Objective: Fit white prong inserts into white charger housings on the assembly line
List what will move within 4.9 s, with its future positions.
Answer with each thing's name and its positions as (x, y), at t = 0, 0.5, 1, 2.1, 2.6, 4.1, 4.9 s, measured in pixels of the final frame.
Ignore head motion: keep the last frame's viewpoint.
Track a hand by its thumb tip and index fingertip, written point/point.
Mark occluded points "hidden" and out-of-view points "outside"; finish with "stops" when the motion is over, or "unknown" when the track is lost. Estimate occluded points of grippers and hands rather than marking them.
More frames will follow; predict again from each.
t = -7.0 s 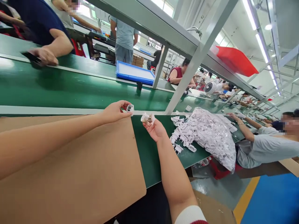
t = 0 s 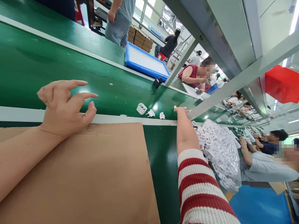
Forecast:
white charger housing: (142, 109) (142, 109) (142, 109) (101, 105) (88, 100) (96, 204) outside
white prong insert: (151, 113) (151, 113) (144, 118) hidden hidden hidden hidden
white prong insert: (175, 108) (160, 104) (149, 110) hidden hidden hidden hidden
white prong insert: hidden hidden hidden (169, 128) (169, 128) (135, 170) (99, 201)
left hand: (97, 106)/(94, 99) (97, 104)/(95, 99) (96, 105)/(95, 100) (97, 103)/(96, 96) (100, 104)/(93, 90) (112, 189)/(110, 173) (109, 191)/(100, 185)
right hand: (170, 106)/(177, 105) (159, 106)/(161, 103) (147, 117)/(144, 110) (187, 123)/(189, 122) (178, 133)/(174, 127) (128, 171)/(130, 158) (116, 177)/(102, 175)

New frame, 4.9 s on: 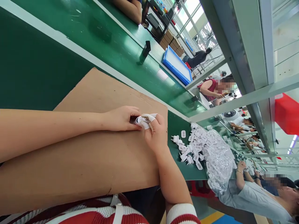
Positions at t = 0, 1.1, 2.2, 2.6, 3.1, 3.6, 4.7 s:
white charger housing: (140, 121) (145, 129) (143, 75) (133, 64) (146, 59) stops
white prong insert: (145, 123) (148, 125) (145, 71) (136, 60) (147, 51) stops
left hand: (143, 127)/(135, 125) (146, 129)/(145, 120) (144, 81)/(137, 75) (142, 71)/(123, 48) (157, 125)/(156, 111) (152, 122)/(155, 120) (152, 121)/(155, 120)
right hand: (148, 123)/(142, 118) (143, 121)/(151, 109) (140, 122)/(146, 110) (141, 121)/(142, 113) (154, 118)/(155, 108) (154, 120)/(157, 108) (156, 118)/(156, 112)

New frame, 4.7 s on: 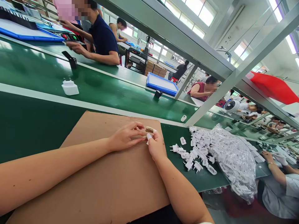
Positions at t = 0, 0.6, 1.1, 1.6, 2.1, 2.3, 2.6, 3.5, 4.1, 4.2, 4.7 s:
white charger housing: (184, 118) (184, 118) (184, 118) (184, 118) (184, 118) (184, 118) (184, 118) (157, 113) (146, 143) (144, 142) (139, 143)
white prong insert: (175, 148) (175, 148) (175, 148) (175, 148) (176, 149) (175, 141) (161, 129) (161, 133) (151, 138) (149, 138) (148, 140)
left hand: (142, 137)/(145, 136) (141, 138)/(146, 137) (139, 136)/(143, 138) (139, 138)/(142, 139) (142, 144)/(145, 140) (143, 146)/(147, 139) (143, 146)/(146, 140) (157, 115)/(156, 108) (150, 146)/(148, 141) (149, 145)/(147, 143) (148, 146)/(143, 145)
right hand: (146, 134)/(146, 128) (145, 135)/(145, 128) (145, 135)/(145, 129) (146, 134)/(147, 126) (178, 154)/(174, 146) (173, 144)/(171, 136) (159, 128)/(159, 129) (160, 130)/(160, 128) (150, 136)/(150, 132) (149, 138)/(148, 133) (147, 140)/(145, 137)

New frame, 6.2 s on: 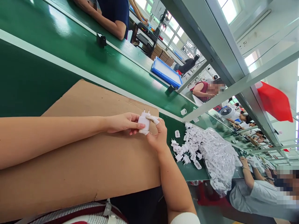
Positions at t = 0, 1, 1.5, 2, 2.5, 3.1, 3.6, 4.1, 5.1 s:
white charger housing: (144, 125) (153, 128) (155, 127) (132, 84) stops
white prong insert: (145, 116) (155, 120) (156, 120) (134, 81) (132, 79) stops
white charger housing: (184, 112) (184, 112) (184, 112) (184, 112) (184, 112) (178, 113) (158, 125) (151, 122) (153, 128)
white prong insert: (177, 134) (177, 134) (177, 134) (173, 128) (160, 129) (172, 122) (158, 124) (153, 123) (154, 126)
left hand: (149, 128)/(143, 130) (152, 123)/(145, 122) (149, 123)/(142, 117) (126, 86)/(121, 78) (161, 99)/(161, 90) (161, 112)/(159, 107) (152, 130)/(148, 128) stops
right hand: (147, 131)/(145, 118) (144, 129)/(145, 117) (156, 126)/(159, 115) (170, 131)/(173, 123) (155, 133)/(156, 122) (165, 119)/(167, 116) (157, 126)/(154, 119) (159, 127)/(151, 119) (154, 127)/(149, 123)

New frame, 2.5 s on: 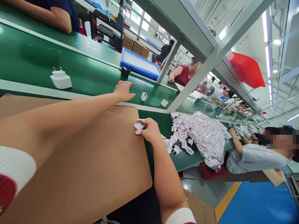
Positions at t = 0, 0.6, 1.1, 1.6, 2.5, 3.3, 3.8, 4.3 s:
white charger housing: (144, 96) (137, 106) (95, 133) (85, 130) (85, 140) (63, 96) (52, 76) (52, 76)
white prong insert: (139, 128) (145, 118) (123, 126) (115, 126) (111, 131) (74, 92) (49, 67) (49, 67)
white charger housing: (164, 103) (164, 103) (164, 103) (164, 103) (164, 103) (164, 103) (130, 89) hidden
white prong insert: hidden hidden hidden hidden hidden (151, 127) (139, 124) (141, 122)
left hand: (136, 94)/(133, 83) (138, 108)/(135, 104) (129, 132)/(125, 130) (127, 133)/(122, 131) (128, 133)/(123, 132) unknown
right hand: (136, 133)/(135, 121) (140, 116)/(145, 112) (133, 126)/(128, 119) (137, 126)/(126, 120) (132, 128)/(125, 125) (150, 129)/(151, 125) (129, 128)/(135, 122) (136, 120)/(141, 116)

